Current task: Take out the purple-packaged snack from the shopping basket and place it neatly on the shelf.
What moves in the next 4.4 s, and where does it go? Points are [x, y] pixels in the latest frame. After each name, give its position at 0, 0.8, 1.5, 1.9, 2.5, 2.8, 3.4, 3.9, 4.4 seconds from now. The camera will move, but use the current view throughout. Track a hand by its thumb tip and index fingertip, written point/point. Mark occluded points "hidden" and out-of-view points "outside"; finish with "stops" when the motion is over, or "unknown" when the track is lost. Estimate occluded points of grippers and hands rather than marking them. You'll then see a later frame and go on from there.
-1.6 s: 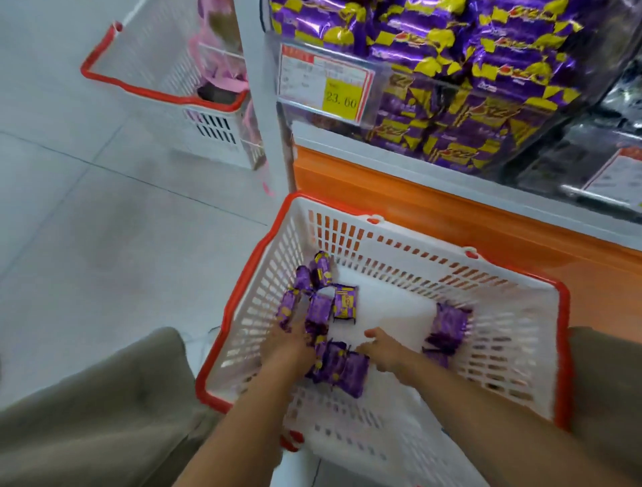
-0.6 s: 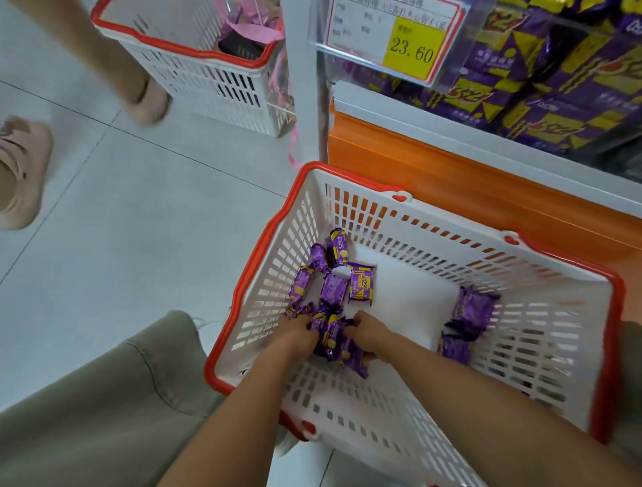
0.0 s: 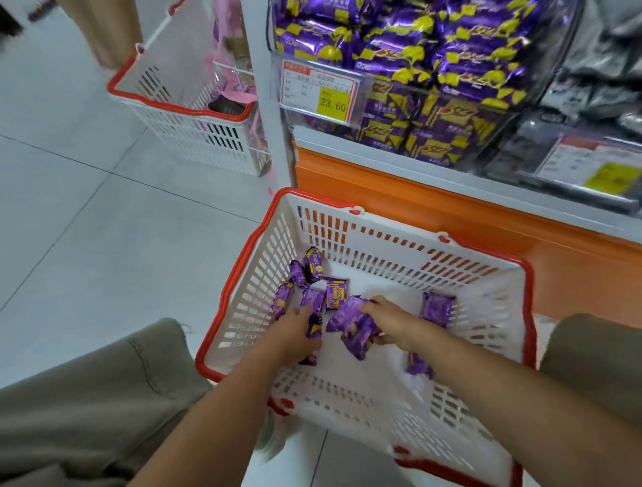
bunch of purple snack packets: [353, 324] [367, 278] [396, 250] [411, 249] [387, 252] [378, 226] [378, 212] [402, 174] outside
left hand: [320, 337]/[310, 295] [372, 296]/[350, 273] [386, 203]/[396, 243] [398, 225]/[403, 249] [397, 214]/[392, 225] [365, 192]/[380, 211] [377, 180]/[382, 192] [390, 142]/[386, 151] outside
right hand: [361, 307]/[361, 310] [384, 247]/[370, 273] [396, 207]/[382, 237] [411, 189]/[412, 243] [380, 250]/[385, 204] [377, 238]/[396, 168] [393, 235]/[390, 163] [391, 214]/[406, 127] outside

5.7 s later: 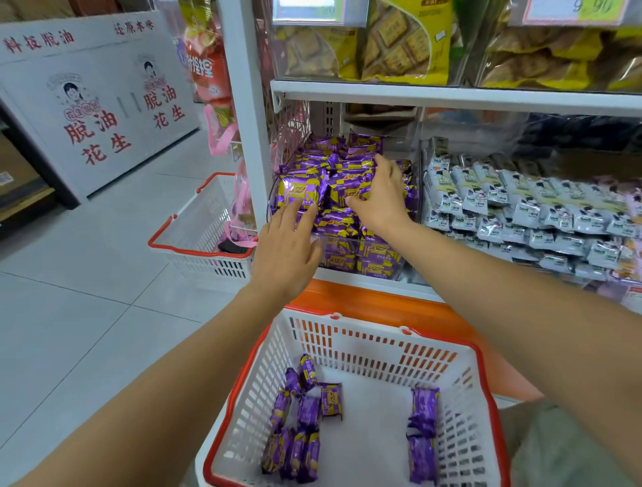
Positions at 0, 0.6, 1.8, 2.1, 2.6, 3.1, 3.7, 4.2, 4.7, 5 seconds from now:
bunch of purple snack packets: [300, 455] [300, 455] [307, 442] [310, 444] [334, 390] [363, 351] [364, 328] [368, 286] [349, 198] [349, 195]
left hand: [320, 236]/[312, 208] [303, 390]/[302, 376] [309, 442]/[290, 441] [311, 434]/[295, 428] [339, 397]/[337, 399] [347, 348]/[353, 339] [367, 361]/[355, 308] [365, 283]/[360, 272] [312, 210]/[304, 184] [329, 209]/[317, 192]
right hand: [347, 196]/[379, 155] [345, 351]/[341, 337] [365, 448]/[361, 422] [359, 431]/[361, 423] [345, 388]/[340, 395] [367, 351]/[360, 314] [367, 338]/[361, 283] [365, 288]/[362, 247] [353, 215]/[353, 182] [353, 210]/[354, 183]

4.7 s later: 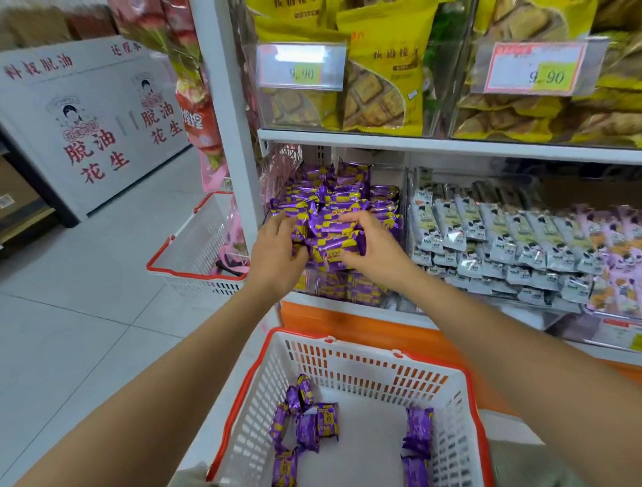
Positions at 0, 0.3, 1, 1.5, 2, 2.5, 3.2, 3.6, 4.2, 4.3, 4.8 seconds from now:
bunch of purple snack packets: [334, 239] [335, 235] [333, 235] [341, 229] [375, 209] [379, 195] [380, 163] [391, 172] [391, 165] [390, 167] [389, 171]
left hand: [301, 245]/[293, 219] [317, 245]/[307, 225] [312, 248]/[304, 223] [312, 254]/[303, 217] [343, 217]/[335, 187] [380, 201]/[362, 183] [379, 165]/[368, 153] [385, 177]/[386, 158] [383, 176]/[383, 157] [383, 179]/[382, 160] [385, 182]/[388, 155]
right hand: [340, 251]/[339, 218] [340, 244]/[342, 217] [329, 244]/[345, 217] [344, 240]/[355, 224] [378, 210]/[393, 197] [390, 218]/[406, 175] [400, 224]/[413, 189] [400, 222]/[412, 189] [403, 221]/[405, 187] stops

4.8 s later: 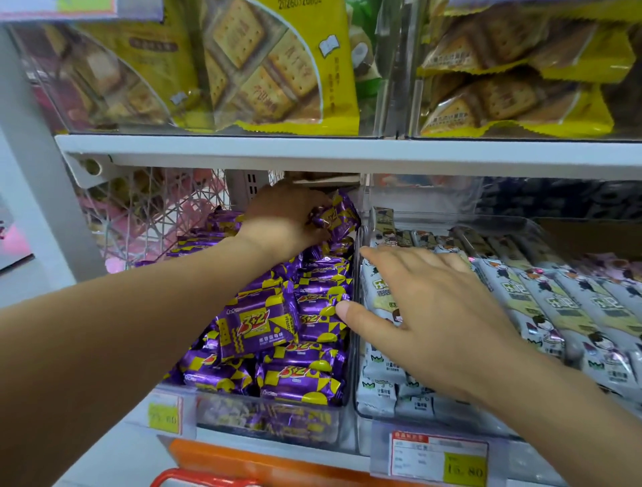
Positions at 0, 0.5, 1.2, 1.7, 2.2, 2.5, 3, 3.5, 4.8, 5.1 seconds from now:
left hand: [329, 231]/[331, 194] [329, 224]/[328, 197] [329, 212]/[333, 202] [345, 245]/[345, 205] [328, 237]/[309, 240] [257, 357]/[233, 253] [225, 327]/[228, 249] outside outside outside
right hand: [349, 305]/[348, 237] [346, 305]/[345, 233] [348, 309]/[342, 229] [351, 306]/[344, 229] [345, 297]/[353, 226] [309, 294]/[323, 223] [231, 349]/[285, 279] outside outside outside

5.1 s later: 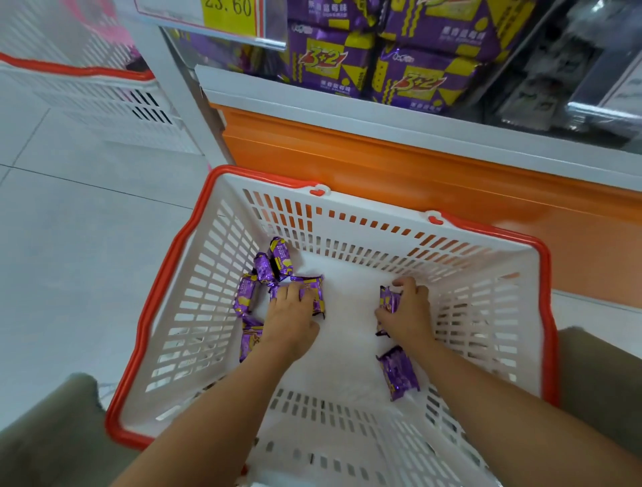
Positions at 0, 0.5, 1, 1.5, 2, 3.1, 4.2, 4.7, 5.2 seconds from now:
bunch of purple snack packets: [389, 306] [377, 302] [388, 320] [415, 311] [550, 99] outside outside outside outside
left hand: [311, 315]/[309, 291] [361, 303]/[376, 316] [379, 342]/[393, 326] [410, 365]/[386, 315] unknown
right hand: [377, 309]/[392, 286] [373, 287]/[370, 274] [405, 289]/[380, 292] [430, 423]/[434, 287] unknown

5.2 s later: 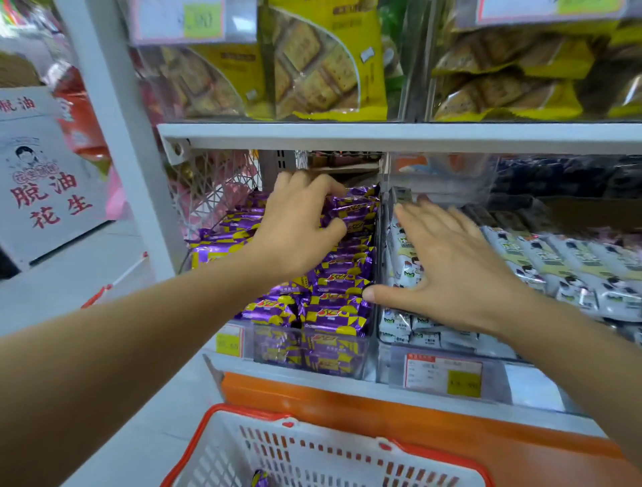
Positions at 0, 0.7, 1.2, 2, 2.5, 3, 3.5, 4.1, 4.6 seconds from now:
left hand: [342, 212]/[341, 191] outside outside outside outside outside outside outside outside
right hand: [357, 288]/[388, 197] outside outside outside outside outside outside outside outside

